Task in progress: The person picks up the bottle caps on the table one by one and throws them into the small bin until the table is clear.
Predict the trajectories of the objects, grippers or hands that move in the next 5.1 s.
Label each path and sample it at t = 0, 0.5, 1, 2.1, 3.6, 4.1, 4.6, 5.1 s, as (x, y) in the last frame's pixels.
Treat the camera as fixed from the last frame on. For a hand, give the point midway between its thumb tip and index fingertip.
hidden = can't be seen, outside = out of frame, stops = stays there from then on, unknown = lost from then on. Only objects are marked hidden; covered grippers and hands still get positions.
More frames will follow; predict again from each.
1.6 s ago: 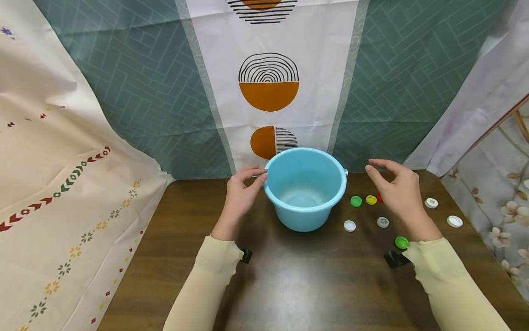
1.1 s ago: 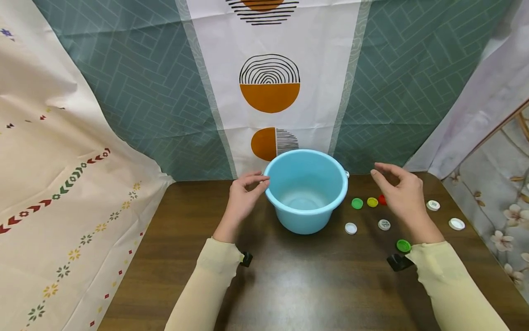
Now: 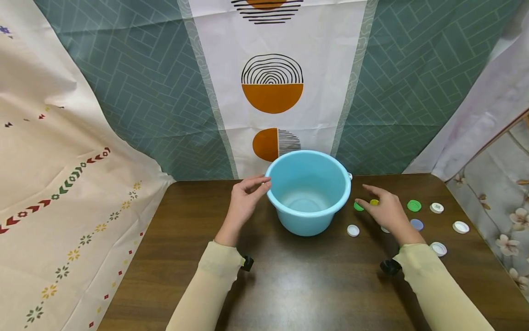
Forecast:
green bottle cap: (359, 206) (359, 206) (359, 206) (357, 204) (372, 189) (372, 176) (366, 163) (347, 155)
right hand: (359, 193) (356, 204) (356, 207) (356, 205) (372, 190) (370, 176) (364, 165) (345, 156)

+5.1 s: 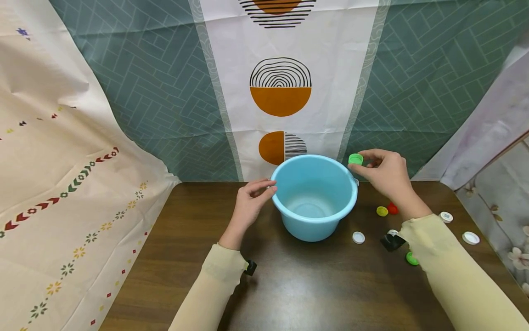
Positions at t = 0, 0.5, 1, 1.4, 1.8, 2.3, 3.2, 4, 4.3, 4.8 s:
green bottle cap: (355, 160) (336, 156) (321, 157) (315, 158) (312, 168) hidden hidden hidden hidden hidden
right hand: (352, 160) (333, 156) (318, 156) (312, 157) (312, 157) (313, 157) (360, 149) (385, 190) (386, 209) (387, 220)

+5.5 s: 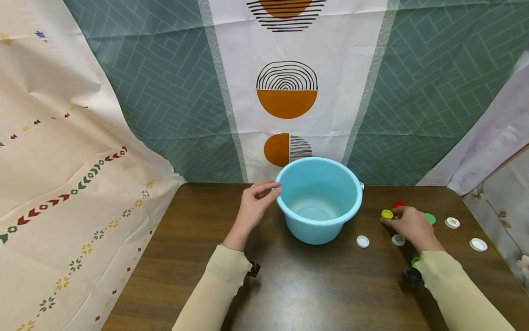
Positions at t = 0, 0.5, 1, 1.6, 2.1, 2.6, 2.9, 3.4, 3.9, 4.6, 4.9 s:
yellow bottle cap: (387, 214) (385, 215) (387, 212) (387, 204) (387, 195) (384, 182) (379, 175) (369, 165) (359, 161) (340, 157) (332, 156)
right hand: (386, 217) (385, 218) (387, 215) (387, 205) (387, 197) (383, 183) (378, 176) (367, 167) (357, 162) (338, 157) (330, 157)

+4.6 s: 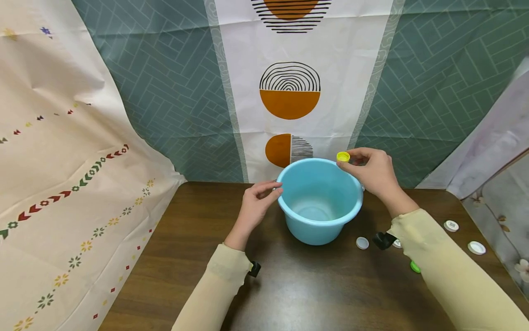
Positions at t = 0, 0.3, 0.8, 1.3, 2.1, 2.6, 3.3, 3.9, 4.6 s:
yellow bottle cap: (343, 157) (334, 157) (323, 159) (317, 159) (320, 214) stops
right hand: (340, 158) (332, 158) (320, 161) (314, 161) (316, 160) (327, 155) (385, 159) (400, 182) (405, 203)

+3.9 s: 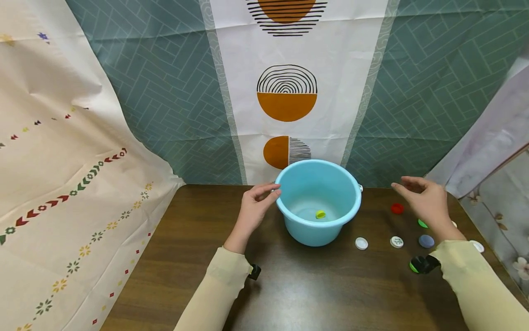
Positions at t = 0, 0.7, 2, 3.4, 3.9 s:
right hand: (397, 182) (402, 203) (392, 210) (392, 207) (392, 201)

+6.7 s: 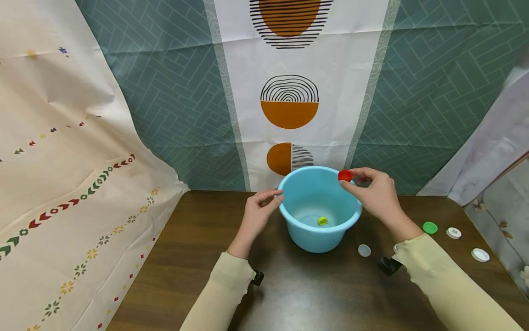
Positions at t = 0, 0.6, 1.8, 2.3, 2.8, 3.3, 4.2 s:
red bottle cap: (345, 176) (332, 176) (316, 197) hidden hidden hidden hidden
right hand: (344, 177) (331, 178) (317, 176) (325, 174) (357, 177) (371, 202) (363, 242)

